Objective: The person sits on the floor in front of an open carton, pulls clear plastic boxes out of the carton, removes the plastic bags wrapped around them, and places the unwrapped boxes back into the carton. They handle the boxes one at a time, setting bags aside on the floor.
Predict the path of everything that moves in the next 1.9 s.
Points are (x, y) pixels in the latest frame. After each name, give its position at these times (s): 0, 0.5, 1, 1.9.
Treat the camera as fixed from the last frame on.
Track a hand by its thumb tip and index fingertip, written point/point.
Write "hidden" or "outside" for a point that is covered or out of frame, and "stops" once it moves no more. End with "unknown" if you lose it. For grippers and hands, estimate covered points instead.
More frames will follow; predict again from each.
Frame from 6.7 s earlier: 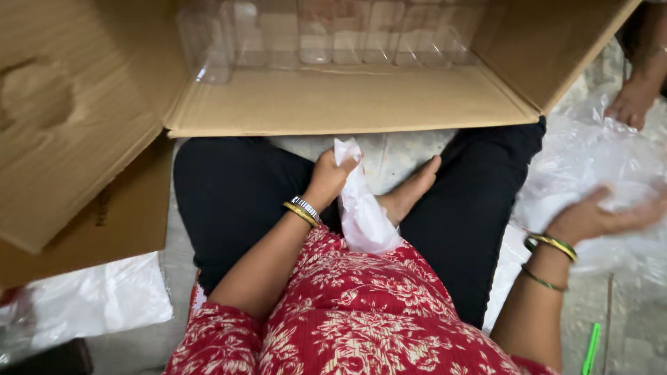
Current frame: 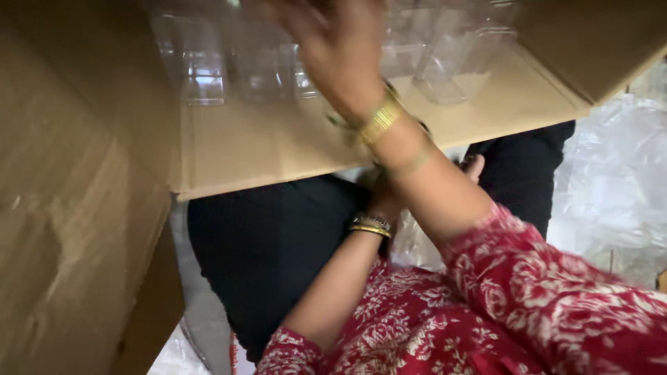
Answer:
white translucent plastic bag: (413, 242) (396, 217) (392, 219) (420, 228)
left hand: (429, 175)/(416, 154) (406, 180)/(401, 157) (394, 179)/(391, 172) (422, 189)/(415, 181)
right hand: (294, 24)/outside (395, 101)/(408, 54) (379, 104)/(400, 42) (452, 182)/(448, 175)

